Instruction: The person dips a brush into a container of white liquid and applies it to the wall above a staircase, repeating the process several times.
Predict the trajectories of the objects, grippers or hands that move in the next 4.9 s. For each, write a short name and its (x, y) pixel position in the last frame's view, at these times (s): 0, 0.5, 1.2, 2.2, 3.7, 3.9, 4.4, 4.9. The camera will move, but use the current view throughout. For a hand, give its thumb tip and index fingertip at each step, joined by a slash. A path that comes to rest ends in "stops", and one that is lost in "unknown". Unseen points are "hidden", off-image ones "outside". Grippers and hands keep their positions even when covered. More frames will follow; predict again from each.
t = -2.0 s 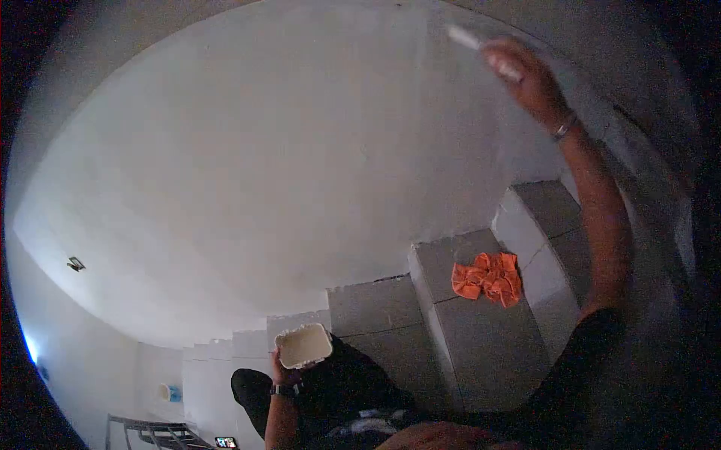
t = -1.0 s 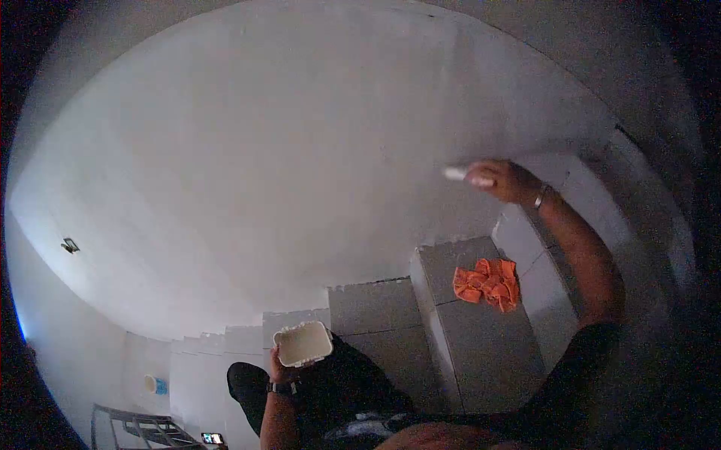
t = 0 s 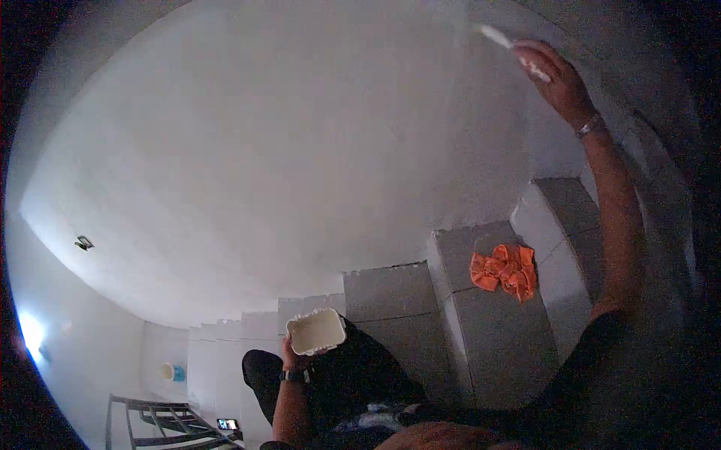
white paintbrush: (506, 44) (481, 147) (426, 250) (346, 327) (473, 207) (524, 91) (569, 59) (532, 110)
rectangular white paint container: (315, 332) (315, 332) (330, 324) (348, 326) (380, 293) (373, 306) (361, 327) (364, 329)
left hand: (288, 333)/(309, 323) (288, 333)/(309, 324) (299, 325)/(321, 317) (319, 322)/(340, 319) (346, 289)/(376, 280) (341, 301)/(370, 294) (333, 322)/(356, 317) (337, 323)/(359, 318)
right hand: (524, 75)/(516, 61) (501, 156)/(494, 149) (444, 265)/(439, 258) (362, 335)/(350, 330) (511, 223)/(499, 216) (562, 123)/(548, 111) (591, 87)/(592, 74) (556, 120)/(550, 111)

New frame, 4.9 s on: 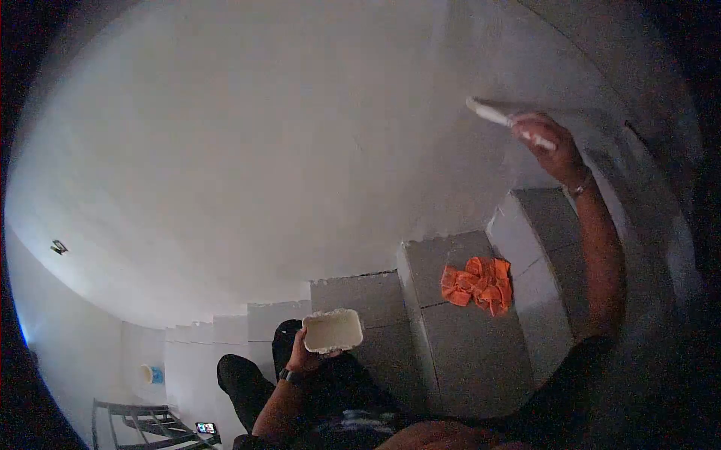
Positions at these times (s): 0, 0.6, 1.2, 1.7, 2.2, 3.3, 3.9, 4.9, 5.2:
white paintbrush: (502, 119) (502, 95) (526, 70) (516, 43) (520, 52) (513, 37) (521, 41) (464, 145) (508, 74)
right hand: (527, 131)/(521, 122) (531, 109)/(524, 96) (544, 98)/(537, 88) (537, 78)/(529, 65) (539, 81)/(534, 69) (533, 69)/(527, 58) (541, 67)/(534, 54) (487, 152)/(479, 143) (524, 97)/(519, 85)

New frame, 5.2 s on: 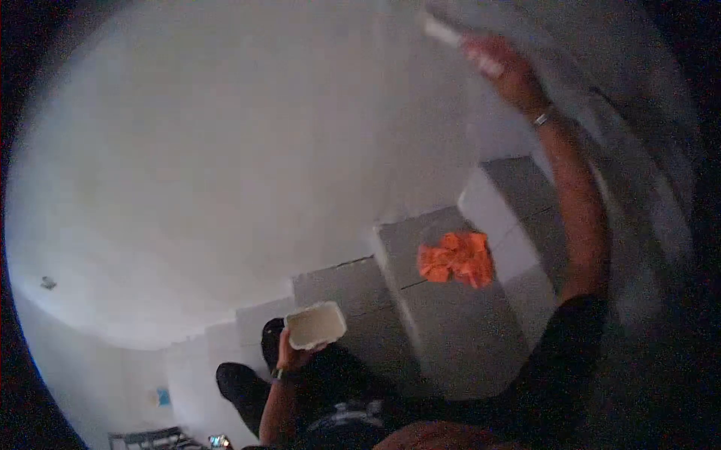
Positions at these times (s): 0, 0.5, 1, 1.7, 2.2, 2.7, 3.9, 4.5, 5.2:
white paintbrush: (457, 39) (461, 39) (439, 163) (381, 239) (307, 323) (266, 328) (312, 296) (338, 290) (457, 37)
rectangular white paint container: (314, 326) (312, 327) (313, 325) (259, 313) (263, 315) (277, 320) (289, 312) (304, 306) (304, 304)
left hand: (288, 327)/(311, 317) (283, 328)/(307, 319) (285, 327)/(302, 315) (256, 327)/(254, 305) (246, 326)/(250, 306) (248, 313)/(270, 306) (257, 307)/(282, 299) (273, 304)/(297, 294) (274, 306)/(300, 294)
right hand: (477, 61)/(471, 50) (477, 62)/(466, 53) (452, 163)/(447, 158) (399, 250)/(392, 242) (324, 335)/(320, 328) (288, 335)/(277, 328) (339, 285)/(336, 284) (373, 289)/(366, 286) (492, 71)/(492, 57)

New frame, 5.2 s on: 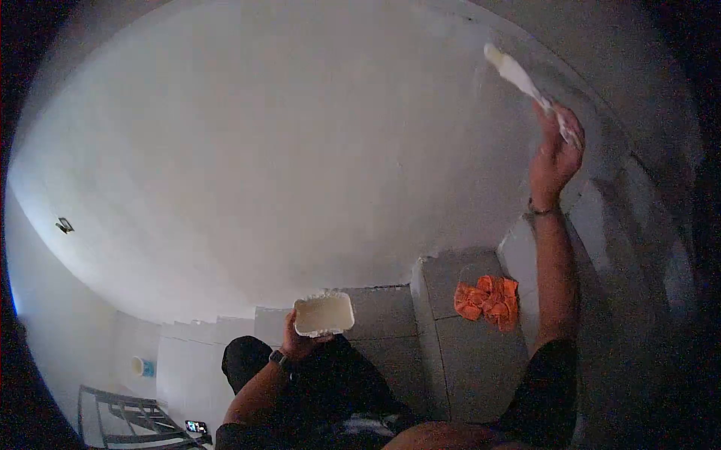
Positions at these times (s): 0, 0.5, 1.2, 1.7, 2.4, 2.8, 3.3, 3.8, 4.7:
white paintbrush: (525, 84) (509, 101) (512, 53) (493, 42) (493, 134) (479, 150) (506, 96) (532, 80) (518, 107)
left hand: (293, 309)/(322, 304) (296, 311)/(321, 304) (294, 307)/(321, 304) (294, 307)/(321, 302) (295, 307)/(324, 303) (294, 313)/(319, 304) (297, 310)/(319, 304) (312, 321)/(320, 305) (295, 310)/(321, 305)
right hand: (551, 121)/(552, 108) (532, 121)/(526, 107) (534, 86)/(529, 71) (516, 79)/(507, 65) (518, 135)/(511, 125) (501, 151)/(494, 141) (526, 121)/(521, 108) (542, 110)/(536, 98) (538, 127)/(533, 117)

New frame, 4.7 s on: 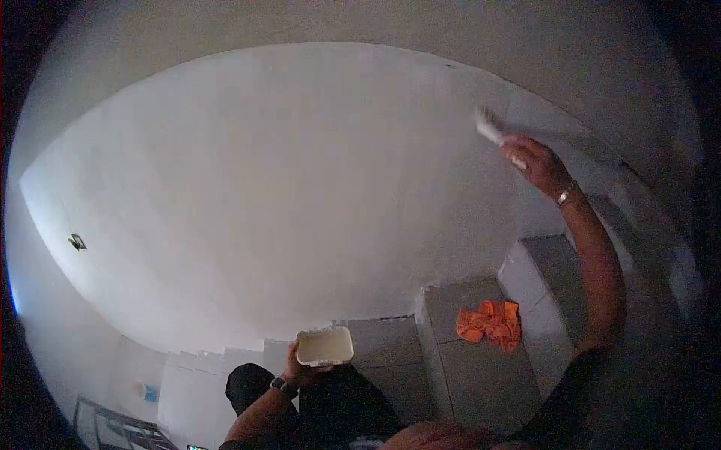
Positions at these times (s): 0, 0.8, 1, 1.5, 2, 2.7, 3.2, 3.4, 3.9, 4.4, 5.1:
white paintbrush: (497, 137) (476, 170) (458, 216) (406, 320) (333, 351) (355, 339) (343, 340) (359, 336) (367, 334) (446, 210) (448, 98)
rectangular white paint container: (323, 346) (325, 343) (327, 341) (326, 342) (337, 347) (338, 348) (337, 346) (337, 344) (336, 343) (340, 337) (340, 337)
left hand: (297, 338)/(323, 335) (298, 338)/(319, 333) (302, 336)/(323, 332) (308, 343)/(320, 332) (308, 335)/(333, 336) (309, 335)/(332, 334) (306, 335)/(330, 334) (306, 334)/(331, 333) (308, 333)/(333, 331) stops
right hand: (517, 154)/(511, 144) (490, 183)/(485, 177) (502, 159)/(502, 154) (421, 327)/(418, 321) (355, 359)/(343, 355) (378, 337)/(374, 333) (361, 347)/(355, 344) (385, 333)/(383, 330) (398, 334)/(393, 334) (482, 227)/(471, 219) (469, 119)/(460, 108)

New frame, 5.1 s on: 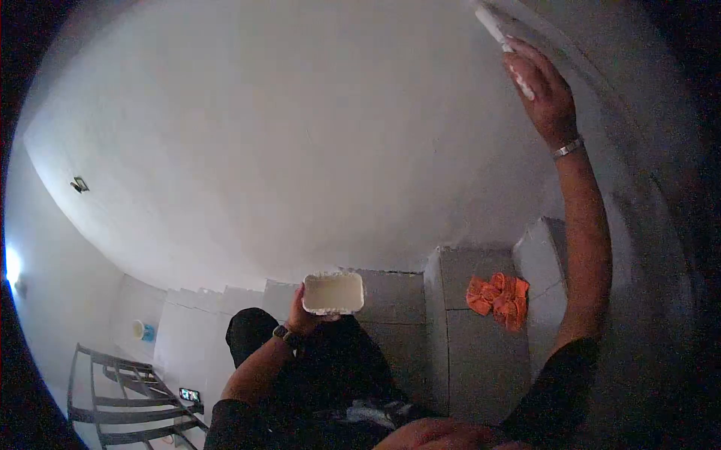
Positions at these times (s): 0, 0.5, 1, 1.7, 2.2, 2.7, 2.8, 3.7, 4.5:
white paintbrush: (500, 39) (551, 78) (513, 95) (499, 38) (481, 57) (489, 87) (508, 73) (520, 73) (468, 57)
right hand: (522, 70)/(514, 53) (561, 116)/(555, 97) (536, 112)/(530, 98) (526, 67)/(520, 54) (509, 72)/(501, 57) (518, 92)/(510, 81) (527, 96)/(519, 85) (517, 95)/(523, 89) (483, 82)/(491, 80)

